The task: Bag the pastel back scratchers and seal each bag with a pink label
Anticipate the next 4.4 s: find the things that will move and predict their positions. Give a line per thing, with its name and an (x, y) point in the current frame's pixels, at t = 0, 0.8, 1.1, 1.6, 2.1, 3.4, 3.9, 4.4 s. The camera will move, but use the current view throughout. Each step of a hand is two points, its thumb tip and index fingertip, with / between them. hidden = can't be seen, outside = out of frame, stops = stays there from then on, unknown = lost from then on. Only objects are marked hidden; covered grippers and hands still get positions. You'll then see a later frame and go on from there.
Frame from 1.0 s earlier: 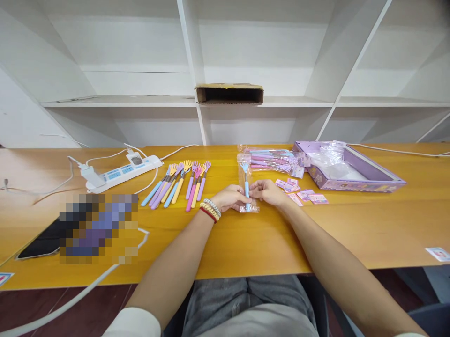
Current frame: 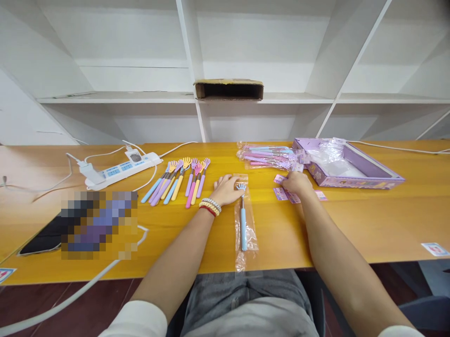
pink label: (281, 180) (253, 180) (251, 180) (286, 172) (288, 179) hidden (256, 176) (253, 176)
left hand: (242, 191)/(241, 179) (246, 190)/(241, 175) (246, 191)/(242, 173) (246, 190)/(242, 171) (245, 192)/(244, 172) (245, 192)/(245, 172) (247, 193)/(250, 172) (249, 193)/(249, 168)
right hand: (285, 183)/(289, 180) (257, 182)/(253, 181) (255, 182)/(254, 181) (288, 175)/(288, 175) (294, 178)/(299, 177) unknown

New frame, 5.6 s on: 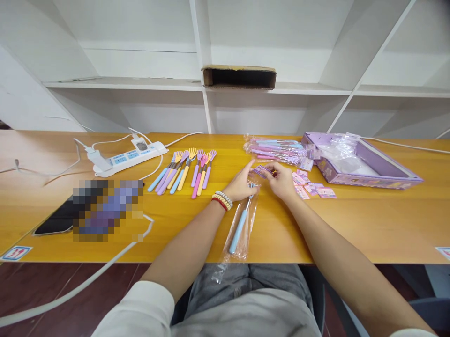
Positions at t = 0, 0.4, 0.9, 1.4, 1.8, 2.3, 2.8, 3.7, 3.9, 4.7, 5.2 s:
blue back scratcher in clear bag: (243, 220) (243, 219) (242, 224) (241, 221) (241, 221) (240, 226) (244, 221) (245, 222) (245, 220) (253, 197) (238, 171)
pink label: (261, 171) (258, 176) (254, 180) (254, 180) (255, 180) (256, 182) (255, 180) (256, 179) (255, 178) (269, 163) (219, 150)
left hand: (259, 188)/(256, 161) (257, 172)/(257, 175) (251, 174)/(253, 175) (254, 174)/(254, 176) (248, 176)/(253, 167) (252, 181)/(258, 177) (250, 180)/(253, 174) (252, 178)/(254, 178) (253, 177)/(254, 177) (264, 193)/(256, 196) (240, 163)/(238, 166)
right hand: (263, 171)/(263, 170) (258, 175)/(260, 172) (259, 176)/(260, 181) (259, 175)/(259, 182) (260, 172)/(261, 181) (259, 172)/(259, 181) (261, 179)/(256, 178) (258, 182)/(257, 183) (260, 183)/(254, 182) (275, 168)/(267, 162) (262, 183)/(256, 164)

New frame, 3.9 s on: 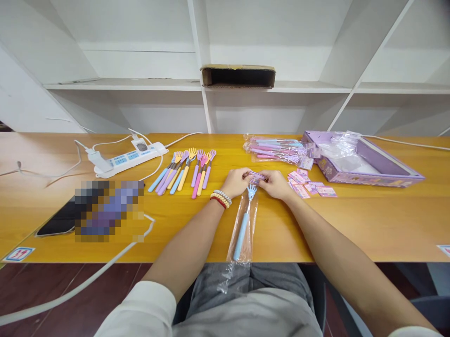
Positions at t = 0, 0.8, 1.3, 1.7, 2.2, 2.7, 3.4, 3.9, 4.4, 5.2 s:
blue back scratcher in clear bag: (245, 220) (253, 197) (238, 170) (235, 170) (240, 163) (248, 164) (274, 144) (278, 144) (280, 142) (272, 144)
pink label: (255, 178) (269, 162) (218, 150) (215, 150) (207, 140) (239, 128) hidden hidden hidden hidden
left hand: (252, 177)/(254, 177) (264, 193)/(255, 196) (240, 163)/(238, 166) (241, 164)/(238, 166) (251, 166)/(240, 160) (258, 185)/(254, 163) (248, 172)/(245, 166) (254, 180)/(252, 172) (256, 185)/(257, 177) (256, 187)/(257, 180)
right hand: (260, 182)/(254, 181) (275, 168)/(267, 161) (262, 183)/(256, 163) (252, 189)/(250, 186) (258, 172)/(264, 173) (255, 183)/(258, 182) (263, 150)/(268, 154) (273, 145)/(276, 140) (260, 137)/(263, 138) (277, 143)/(286, 143)

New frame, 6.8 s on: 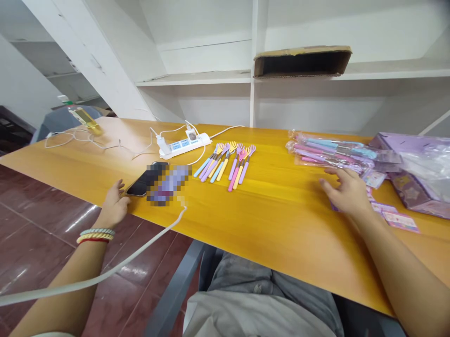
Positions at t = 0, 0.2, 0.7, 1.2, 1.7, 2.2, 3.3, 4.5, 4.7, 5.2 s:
yellow back scratcher: (225, 164) (225, 164) (225, 164) (225, 164) (225, 164) (225, 164) (228, 157) (284, 182) (284, 182) (276, 161)
clear plastic bag: hidden hidden hidden hidden hidden hidden hidden (407, 167) (385, 167) (297, 167)
left hand: (130, 197)/(122, 181) (128, 202)/(116, 188) (124, 210)/(111, 207) (252, 309)/(253, 316) (292, 190)/(292, 189) (285, 190)/(287, 189) (230, 159)/(223, 159) (285, 184)/(279, 184) (285, 184)/(279, 185) (276, 165)/(272, 164)
right hand: (324, 180)/(324, 173) (322, 183)/(323, 176) (318, 185)/(317, 178) (339, 185)/(335, 173) (341, 206)/(339, 192) (333, 207)/(336, 194) (330, 201)/(332, 190) (374, 168)/(412, 159) (375, 169)/(389, 159) (308, 197)/(307, 194)

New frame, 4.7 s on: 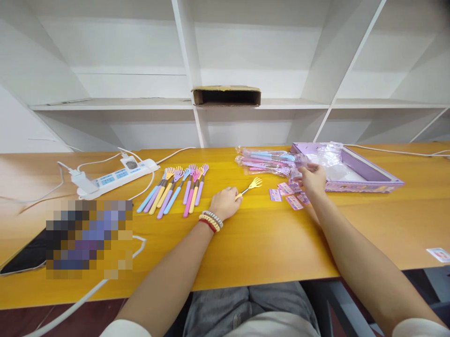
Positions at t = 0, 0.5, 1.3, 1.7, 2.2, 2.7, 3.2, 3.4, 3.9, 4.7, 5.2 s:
yellow back scratcher: (240, 195) (228, 177) (265, 188) (274, 182) (267, 191) (264, 196) (267, 189) (265, 189) (261, 192) (264, 194) (263, 198)
clear plastic bag: (301, 167) (245, 179) (230, 181) (230, 181) (233, 183) (232, 182) (241, 179) (240, 179) (230, 177) (230, 177) (225, 177)
left hand: (240, 197)/(237, 198) (229, 181)/(226, 181) (257, 199)/(259, 192) (246, 188)/(246, 181) (251, 206)/(246, 197) (247, 195)/(247, 197) (251, 195)/(253, 191) (248, 191)/(250, 188) (236, 185)/(237, 184) (242, 188)/(240, 178) (234, 181)/(227, 181)
right hand: (296, 169)/(302, 161) (260, 202)/(259, 200) (260, 197)/(255, 200) (273, 173)/(270, 187) (259, 192)/(263, 196) (257, 195)/(261, 200) (258, 195)/(265, 191) (258, 198)/(263, 193) (261, 192)/(261, 198) (262, 196)/(261, 197) (260, 200)/(259, 200)

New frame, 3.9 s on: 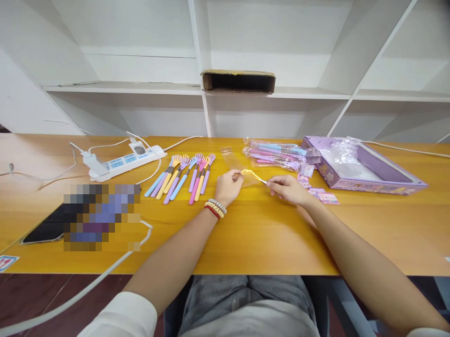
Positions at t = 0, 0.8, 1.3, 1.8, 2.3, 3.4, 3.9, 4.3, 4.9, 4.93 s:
yellow back scratcher: (269, 184) (271, 187) (270, 191) (270, 189) (267, 184) (264, 193) (249, 180) (245, 180) (253, 179) (253, 179)
clear plastic bag: (236, 168) (236, 168) (231, 168) (237, 160) (243, 170) (240, 182) (233, 175) (235, 176) (227, 179) (228, 180)
left hand: (243, 176)/(243, 175) (248, 179)/(247, 169) (240, 172)/(233, 171) (244, 173)/(244, 177) (251, 176)/(248, 173) (243, 170)/(240, 168) (232, 165)/(227, 160) (235, 166)/(233, 167) (210, 159)/(222, 161) (211, 160)/(222, 161)
right hand: (268, 185)/(267, 190) (268, 189)/(267, 190) (266, 192)/(265, 193) (266, 191)/(265, 192) (265, 189)/(266, 179) (262, 196)/(260, 182) (273, 200)/(265, 189) (268, 203)/(259, 192) (278, 190)/(274, 185) (278, 190)/(274, 186)

